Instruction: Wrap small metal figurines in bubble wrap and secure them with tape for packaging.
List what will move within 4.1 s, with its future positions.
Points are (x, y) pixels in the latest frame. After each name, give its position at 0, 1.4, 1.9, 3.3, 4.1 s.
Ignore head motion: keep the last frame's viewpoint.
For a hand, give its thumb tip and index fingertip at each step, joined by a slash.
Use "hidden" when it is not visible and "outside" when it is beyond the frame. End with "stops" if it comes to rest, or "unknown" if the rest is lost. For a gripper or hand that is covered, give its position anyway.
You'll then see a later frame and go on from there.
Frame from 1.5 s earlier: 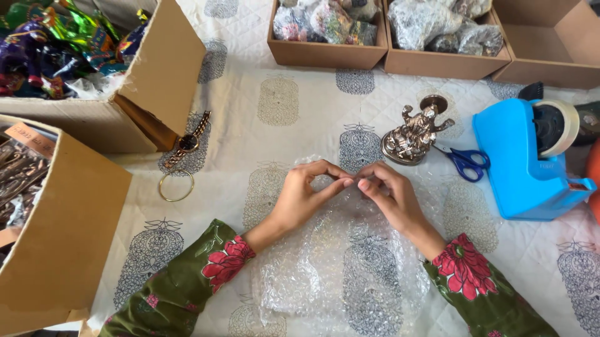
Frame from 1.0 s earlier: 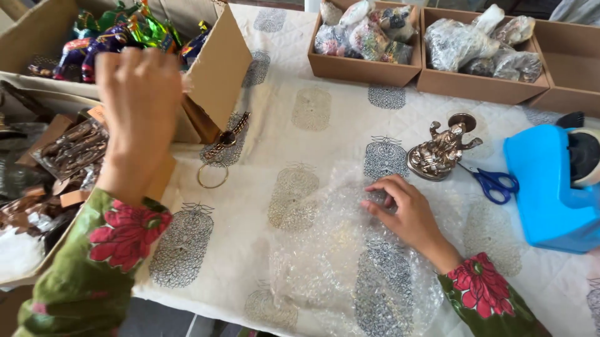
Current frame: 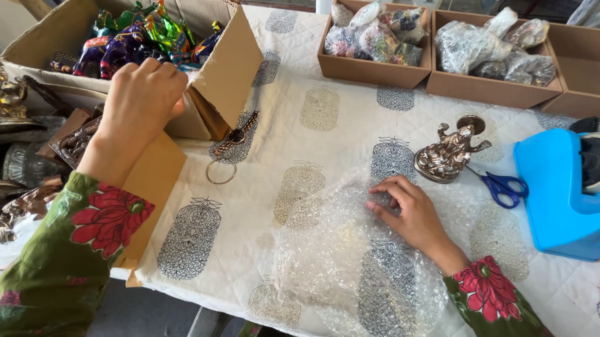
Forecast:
clear bubble wrap sheet: (361, 255) (342, 190) (378, 169) (390, 153) (399, 158)
left hand: (178, 102)/(173, 90) (335, 172)/(329, 141) (340, 195)/(343, 167) (327, 163)/(330, 171) (347, 204)/(349, 185)
right hand: (367, 208)/(371, 194) (367, 234)/(368, 185) (377, 216)/(383, 205) (395, 206)/(400, 209) (372, 209)/(371, 200)

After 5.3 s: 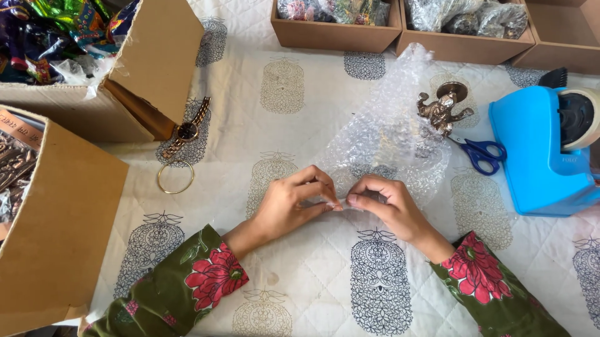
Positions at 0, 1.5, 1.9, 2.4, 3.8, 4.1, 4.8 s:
clear bubble wrap sheet: (389, 140) (385, 133) (380, 138) (382, 147) (358, 172) (356, 179) (349, 186)
shiny metal deity figurine: (436, 118) (436, 118) (436, 118) (436, 118) (489, 126) (456, 144) (397, 160)
left hand: (331, 210)/(333, 201) (321, 180)/(320, 170) (340, 240)/(335, 225) (326, 231)/(337, 213) (311, 197)/(311, 169) (321, 207)/(296, 146) (324, 214)/(308, 142)
right hand: (354, 199)/(350, 202) (357, 199)/(357, 178) (373, 201)/(374, 198) (377, 223)/(374, 218) (508, 118)/(506, 114) (508, 147)/(509, 134) (414, 157)/(422, 136)

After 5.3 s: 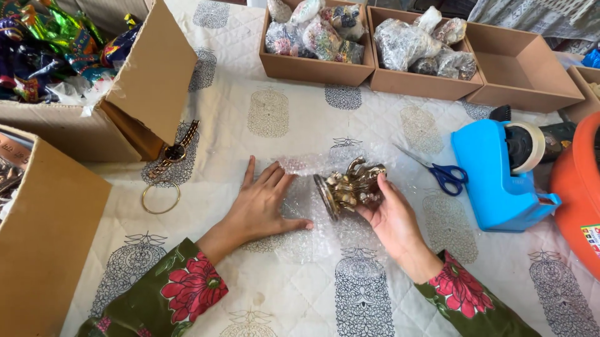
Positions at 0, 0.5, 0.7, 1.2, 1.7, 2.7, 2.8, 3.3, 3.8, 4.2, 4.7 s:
clear bubble wrap sheet: (333, 204) (336, 206) (336, 205) (334, 203) (341, 202) (348, 208) (345, 206) (360, 205) (350, 207) (346, 208) (351, 205)
shiny metal deity figurine: (351, 189) (363, 190) (379, 180) (345, 200) (349, 201) (352, 204) (349, 205) (356, 200) (355, 199) (349, 201) (350, 202)
left hand: (311, 228)/(290, 173) (309, 233)/(287, 178) (312, 235)/(301, 170) (316, 238)/(290, 170) (307, 240)/(286, 173) (312, 202)/(296, 170) (317, 209)/(319, 175) (321, 225)/(322, 217) (346, 286)/(337, 271) (290, 246)/(283, 227) (271, 248)/(275, 221)
right hand: (385, 176)/(371, 176) (387, 175)/(381, 172) (402, 168)/(408, 163) (371, 183)/(378, 178) (375, 189)/(382, 185) (367, 208)/(378, 165) (370, 206)/(374, 178) (357, 221)/(353, 183) (355, 215)/(354, 183) (353, 219)/(352, 180) (348, 227)/(355, 180)

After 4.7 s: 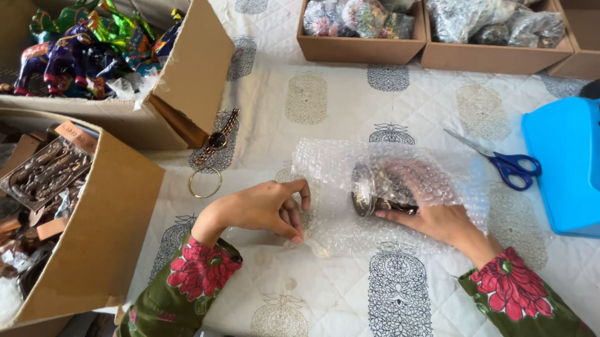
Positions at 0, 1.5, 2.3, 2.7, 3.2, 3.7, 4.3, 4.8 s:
clear bubble wrap sheet: (384, 195) (378, 191) (382, 190) (381, 189) (376, 194) (386, 193) (383, 189) (405, 175)
shiny metal deity figurine: (384, 192) (375, 185) (378, 185) (378, 185) (377, 188) (382, 190) (384, 186) (391, 180)
left hand: (296, 237)/(302, 210) (128, 64)/(125, 60) (140, 95)/(126, 65) (144, 95)/(132, 72) (145, 94)/(93, 61) (300, 171)/(291, 174) (375, 235)/(373, 233) (377, 169)/(371, 160)
right hand: (382, 218)/(391, 168) (375, 213)/(384, 166) (377, 212)/(387, 165) (378, 211)/(390, 162) (377, 214)/(390, 164) (381, 214)/(393, 163) (392, 215)/(395, 156) (418, 194)/(417, 166)

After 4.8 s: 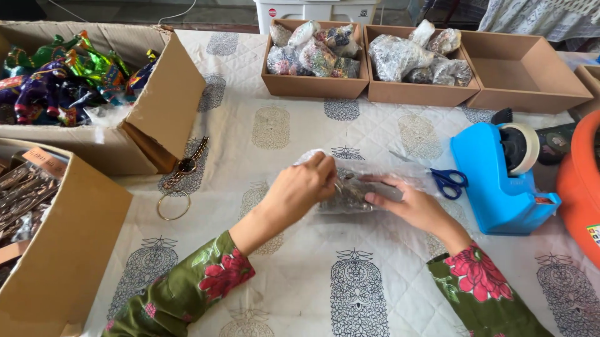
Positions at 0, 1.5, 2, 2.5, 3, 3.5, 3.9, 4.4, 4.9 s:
clear bubble wrap sheet: (356, 185) (345, 169) (349, 170) (335, 185) (331, 189) (326, 189) (327, 188) stops
shiny metal deity figurine: (347, 192) (350, 180) (353, 184) (346, 190) stops
left hand: (331, 180)/(326, 173) (338, 200)/(353, 154) (330, 196)/(348, 161) (332, 208)/(340, 166) (325, 199)/(319, 164) (294, 173)/(300, 165) (266, 130)/(263, 128) (319, 147)/(319, 155) (308, 162)/(289, 159)
right hand: (369, 202)/(369, 179) (349, 199)/(361, 163) (353, 212)/(357, 162) (351, 225)/(354, 168) (350, 227)/(349, 173) (353, 221)/(352, 172) (351, 218)/(350, 171) (353, 219)/(353, 172) (354, 213)/(353, 173)

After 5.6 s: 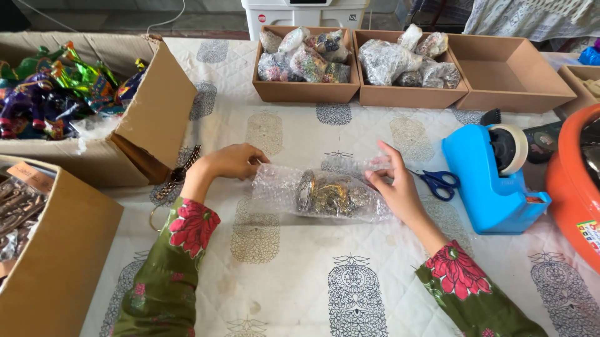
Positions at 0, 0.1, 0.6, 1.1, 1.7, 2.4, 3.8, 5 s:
clear bubble wrap sheet: (323, 192) (324, 191) (328, 187) (334, 183) (335, 188) (326, 199) (304, 196) (318, 205)
shiny metal deity figurine: (333, 196) (332, 195) (335, 194) (335, 188) (335, 201) (331, 204) (322, 203) (326, 207)
left hand: (258, 166)/(265, 161) (258, 168)/(265, 166) (275, 151)/(276, 147) (267, 122)/(270, 119) (330, 194)/(320, 176) (308, 221)/(303, 183) (284, 167)/(274, 131) (313, 218)/(308, 183)
right hand: (367, 176)/(380, 140) (369, 174)/(375, 152) (385, 167)/(381, 167) (389, 165)/(391, 163) (394, 168)/(401, 167) (373, 177)/(381, 153) (331, 210)/(337, 194) (352, 196)/(343, 190)

